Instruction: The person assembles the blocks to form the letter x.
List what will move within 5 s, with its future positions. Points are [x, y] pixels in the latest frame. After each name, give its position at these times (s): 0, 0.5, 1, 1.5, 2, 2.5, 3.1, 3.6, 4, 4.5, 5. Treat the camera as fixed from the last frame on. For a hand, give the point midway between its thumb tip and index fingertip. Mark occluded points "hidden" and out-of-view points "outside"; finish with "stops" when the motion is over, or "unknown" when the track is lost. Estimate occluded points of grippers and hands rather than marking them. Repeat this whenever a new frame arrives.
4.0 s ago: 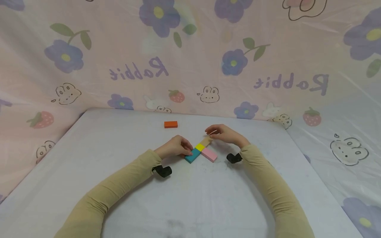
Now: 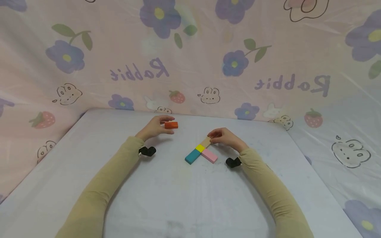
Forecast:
orange rectangular block: [171, 125] [171, 125] [172, 125] [171, 125] [172, 125] [172, 125] [172, 125] [175, 126] [179, 129] [185, 135] [189, 141]
left hand: [175, 126] [173, 124] [171, 126] [171, 125] [172, 125] [172, 126] [173, 125] [176, 126] [180, 129] [186, 135] [190, 141]

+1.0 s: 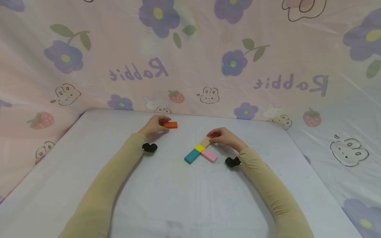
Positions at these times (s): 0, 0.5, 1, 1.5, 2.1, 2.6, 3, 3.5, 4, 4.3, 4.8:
orange rectangular block: [171, 125] [170, 125] [171, 125] [171, 125] [171, 125] [174, 125] [179, 128] [184, 134] [189, 140] stops
left hand: [170, 125] [170, 125] [171, 125] [171, 126] [172, 125] [175, 126] [179, 128] [185, 135] [189, 141] stops

